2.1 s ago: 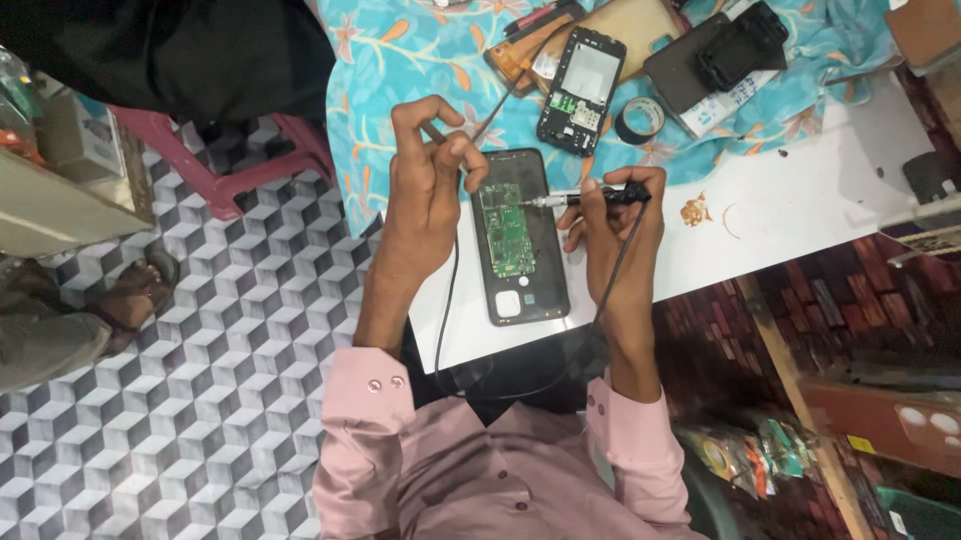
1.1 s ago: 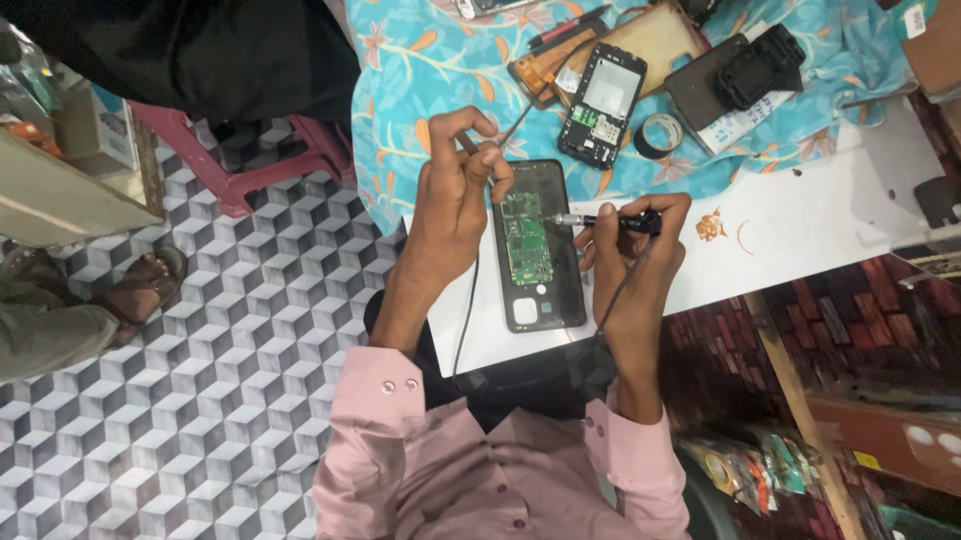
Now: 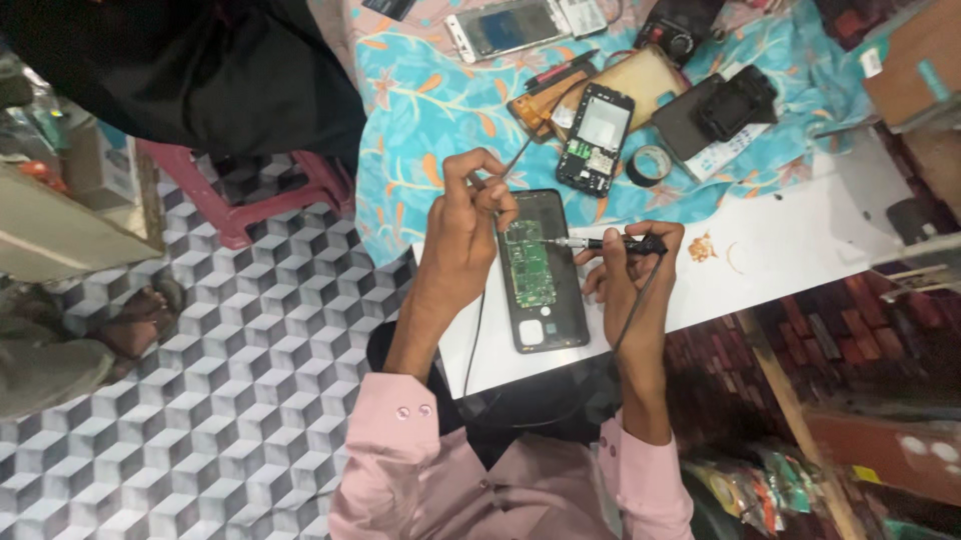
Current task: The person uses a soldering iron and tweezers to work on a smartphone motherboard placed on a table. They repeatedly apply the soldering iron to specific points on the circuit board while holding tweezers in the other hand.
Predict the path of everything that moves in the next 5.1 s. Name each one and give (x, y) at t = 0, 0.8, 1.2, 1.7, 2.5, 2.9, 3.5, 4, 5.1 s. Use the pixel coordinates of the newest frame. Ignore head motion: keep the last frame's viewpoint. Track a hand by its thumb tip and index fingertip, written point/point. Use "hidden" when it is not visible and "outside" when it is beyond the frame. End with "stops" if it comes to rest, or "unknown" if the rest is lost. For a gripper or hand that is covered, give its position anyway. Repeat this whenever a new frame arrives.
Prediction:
left hand: (493, 185)/(492, 167) (497, 190)/(495, 172) (492, 188)/(492, 167) (495, 185)/(495, 162) (502, 195)/(499, 178) (505, 203)/(503, 184) (503, 200)/(500, 178) (501, 199)/(497, 180) (500, 207)/(499, 185)
right hand: (612, 230)/(629, 232) (609, 224)/(627, 227) (604, 219)/(625, 222) (601, 226)/(621, 226) (604, 218)/(621, 219) (601, 220)/(620, 223) (606, 222)/(622, 225) (613, 223)/(626, 230) (632, 234)/(644, 238)

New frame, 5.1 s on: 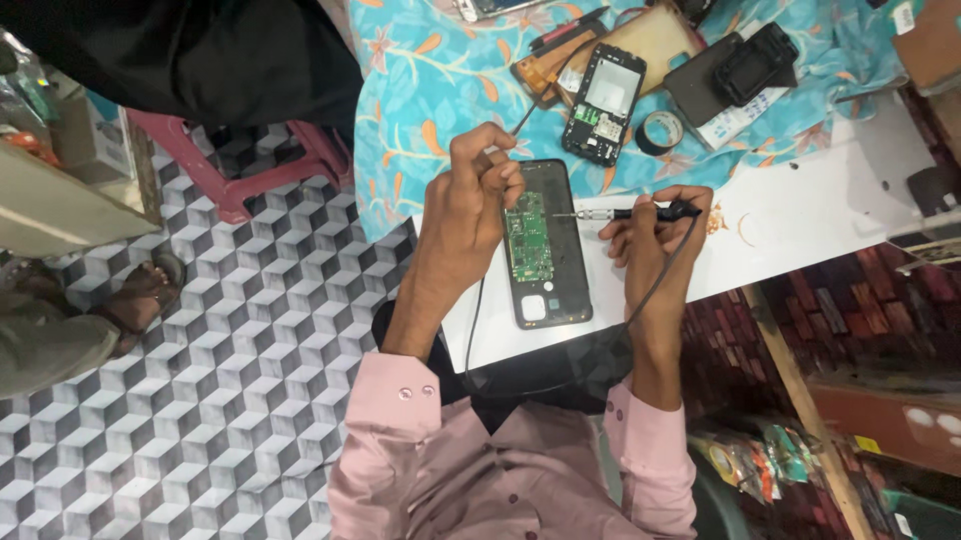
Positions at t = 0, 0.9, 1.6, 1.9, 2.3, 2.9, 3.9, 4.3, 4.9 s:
right hand: (644, 195)/(656, 200) (628, 185)/(660, 180) (626, 187)/(653, 185) (626, 187)/(652, 183) (621, 187)/(652, 184) stops

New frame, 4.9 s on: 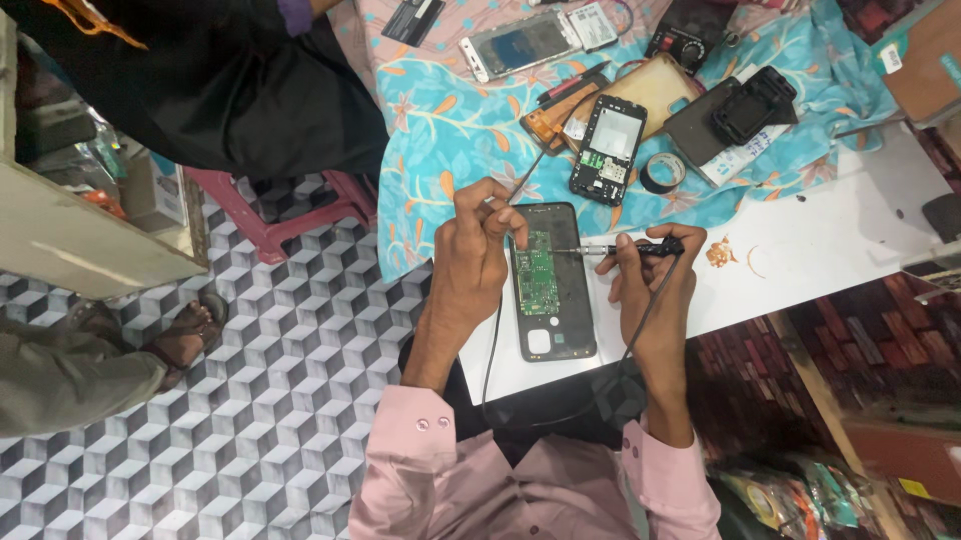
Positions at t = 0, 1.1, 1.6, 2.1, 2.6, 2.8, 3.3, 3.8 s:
black-handled soldering iron: (616, 249) (610, 235) (638, 240) (614, 243) stops
metal tweezers: (497, 212) hidden hidden (490, 212) (501, 210) (499, 213) (499, 220) (521, 290)
left hand: (501, 206)/(498, 189) (718, 256)/(740, 219) (585, 238)/(583, 210) (483, 191)/(485, 179) (504, 194)/(501, 177) (506, 197)/(501, 181) (509, 208)/(499, 188) (485, 237)/(498, 236)

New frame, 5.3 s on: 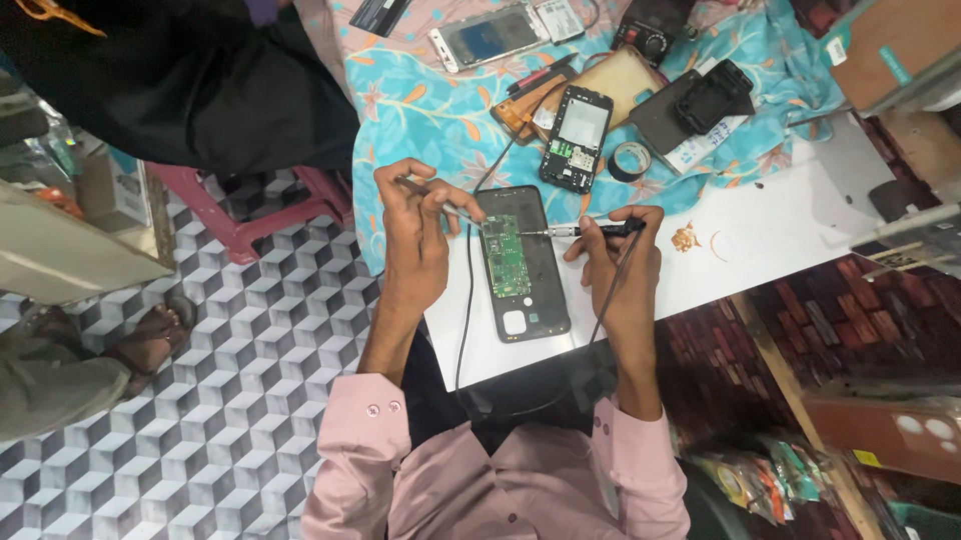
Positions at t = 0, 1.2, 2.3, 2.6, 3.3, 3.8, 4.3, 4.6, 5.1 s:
left hand: (431, 186)/(428, 175) (451, 191)/(450, 172) (447, 188)/(438, 172) (448, 195)/(427, 155) (451, 192)/(434, 164) (446, 191)/(429, 165) (444, 192)/(425, 169) stops

